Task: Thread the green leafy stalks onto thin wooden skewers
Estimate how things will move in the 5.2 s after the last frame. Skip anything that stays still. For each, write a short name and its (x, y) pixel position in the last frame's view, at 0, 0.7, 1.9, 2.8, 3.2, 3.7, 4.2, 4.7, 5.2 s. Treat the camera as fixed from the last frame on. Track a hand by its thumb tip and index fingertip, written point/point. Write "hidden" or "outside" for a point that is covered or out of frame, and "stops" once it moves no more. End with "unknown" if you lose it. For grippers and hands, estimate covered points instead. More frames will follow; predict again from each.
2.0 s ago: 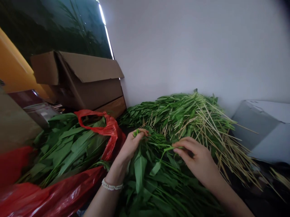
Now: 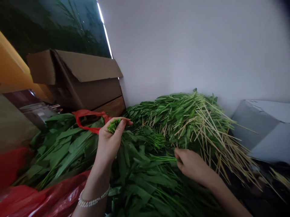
bunch of plucked green leaves: (114, 127) (129, 134) (146, 148) (128, 135) (132, 141) (150, 154) (153, 157) (129, 136) (155, 158)
green leafy stalk: (162, 159) (170, 140) (167, 150) (168, 148) (168, 150) (170, 151) (169, 154) (166, 150) (169, 155)
left hand: (125, 121)/(127, 121) (138, 130)/(139, 126) (159, 151)/(161, 151) (134, 130)/(136, 133) (145, 141)/(143, 143) (161, 154)/(165, 150) (158, 157)/(162, 157) (138, 133)/(139, 136) (165, 157)/(166, 153)
right hand: (180, 161)/(177, 162) (188, 140)/(190, 145) (187, 145)/(187, 145) (192, 149)/(188, 148) (187, 147)/(183, 147) (186, 148)/(182, 149) (181, 152)/(176, 154) (182, 146)/(180, 149) (177, 147)/(178, 155)

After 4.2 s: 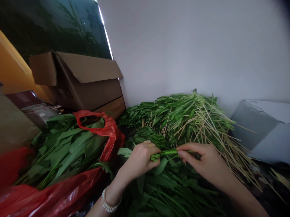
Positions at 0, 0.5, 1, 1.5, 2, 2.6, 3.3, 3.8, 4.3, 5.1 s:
bunch of plucked green leaves: (153, 157) (129, 136) (154, 158) (154, 162) (133, 139) (155, 156) (157, 157) (155, 155) (150, 147) (161, 163)
left hand: (158, 157)/(162, 157) (138, 134)/(139, 136) (164, 157)/(166, 153) (160, 157)/(162, 154) (141, 136)/(145, 138) (165, 156)/(164, 152) (164, 156)/(165, 154) (156, 151)/(160, 153) (160, 147)/(163, 147) (165, 164)/(166, 163)
right hand: (181, 152)/(176, 154) (182, 146)/(180, 150) (177, 147)/(177, 155) (173, 150)/(176, 159) (179, 149)/(179, 154) (174, 153)/(170, 153) (177, 155)/(171, 155) (176, 157)/(170, 159) (176, 157)/(169, 158) (177, 161)/(174, 167)

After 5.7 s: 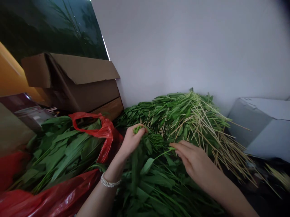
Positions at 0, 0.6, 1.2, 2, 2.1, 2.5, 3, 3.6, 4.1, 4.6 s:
bunch of plucked green leaves: (137, 131) (157, 148) (144, 124) (148, 140) stops
green leafy stalk: (164, 153) (169, 148) hidden hidden hidden hidden hidden hidden hidden hidden
green leafy stalk: hidden hidden hidden hidden hidden hidden hidden (174, 180) (167, 153) (162, 166)
left hand: (144, 129)/(146, 133) (168, 151)/(168, 148) (152, 121)/(154, 117) (151, 124)/(155, 122) (150, 123)/(155, 122) (159, 177)/(163, 163) (162, 203)/(162, 177) (160, 205)/(158, 178) (152, 208)/(152, 200) (144, 161)/(146, 157)
right hand: (179, 152)/(170, 151) (175, 149)/(171, 144) (181, 146)/(176, 140) (182, 146)/(177, 140) (182, 146)/(177, 140) (179, 153)/(176, 154) (170, 160)/(169, 164) (193, 197)/(190, 199) (191, 159)/(189, 153) (177, 171)/(174, 169)

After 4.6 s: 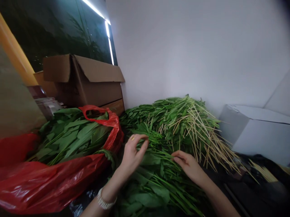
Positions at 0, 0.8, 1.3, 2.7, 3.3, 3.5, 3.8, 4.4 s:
green leafy stalk: (161, 154) (164, 143) (162, 150) (165, 155) (161, 157) (165, 155) (166, 157) hidden
small bunch of plucked green leaves: hidden hidden hidden hidden (143, 145) (157, 157) (157, 159) (137, 141)
left hand: (147, 143)/(149, 141) (151, 144)/(152, 143) (159, 151)/(162, 148) (161, 156)/(164, 154) (144, 138)/(148, 139) (162, 154)/(164, 155) (164, 159)/(164, 160) (141, 134)/(144, 135)
right hand: (174, 157)/(171, 157) (178, 151)/(178, 151) (173, 156)/(170, 155) (171, 158)/(167, 155) (174, 158)/(169, 157) (171, 160)/(165, 158) (170, 160)/(168, 163) (182, 158)/(181, 152)

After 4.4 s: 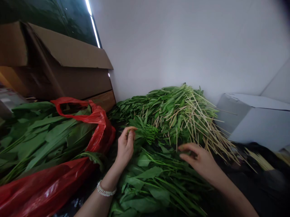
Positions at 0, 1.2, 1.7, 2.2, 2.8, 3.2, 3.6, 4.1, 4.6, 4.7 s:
small bunch of plucked green leaves: (129, 139) (147, 152) (149, 151) (150, 152) (150, 152) (153, 156) (149, 152) (132, 145) (155, 158) (156, 160)
green leafy stalk: hidden (161, 147) (161, 147) (161, 150) (161, 150) (161, 152) (160, 152) (161, 149) (163, 157) (163, 159)
left hand: (133, 131)/(137, 131) (153, 148)/(157, 143) (156, 150)/(154, 146) (152, 149)/(154, 149) (152, 149)/(156, 150) (155, 154)/(157, 156) (149, 147)/(150, 151) (137, 139)/(141, 135) (160, 156)/(162, 155) (158, 156)/(158, 158)
right hand: (181, 155)/(179, 148) (169, 158)/(175, 169) (169, 155)/(169, 163) (168, 156)/(169, 160) (167, 156)/(169, 161) (167, 158)/(167, 160) (166, 158)/(168, 166) (168, 157)/(167, 159) (167, 159)/(166, 163) (165, 159)/(165, 164)

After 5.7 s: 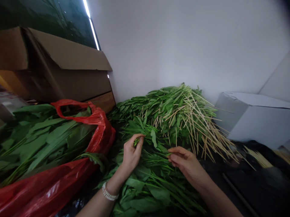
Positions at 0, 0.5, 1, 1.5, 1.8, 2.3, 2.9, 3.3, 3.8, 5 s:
small bunch of plucked green leaves: (136, 143) (135, 139) (148, 152) (125, 135) (125, 138) (141, 153) (146, 152) (129, 137) (137, 144) (129, 138)
green leafy stalk: (161, 151) (162, 157) hidden hidden hidden hidden hidden hidden hidden hidden
green leafy stalk: hidden hidden hidden (162, 158) (163, 144) (161, 140) (160, 147) (161, 144) (163, 148) (163, 150)
left hand: (142, 138)/(145, 137) (144, 136)/(146, 139) (158, 154)/(155, 158) (133, 130)/(134, 133) (133, 132)/(131, 128) (147, 144)/(150, 141) (150, 147)/(151, 148) (136, 135)/(138, 136) (142, 141)/(142, 139) (136, 135)/(139, 137)
right hand: (170, 156)/(169, 152) (167, 159)/(165, 156) (170, 155)/(170, 152) (175, 161)/(173, 163) (179, 147)/(179, 148) (176, 148)/(176, 150) (173, 150)/(173, 154) (175, 149)/(175, 152) (173, 149)/(173, 152) (171, 151)/(174, 157)

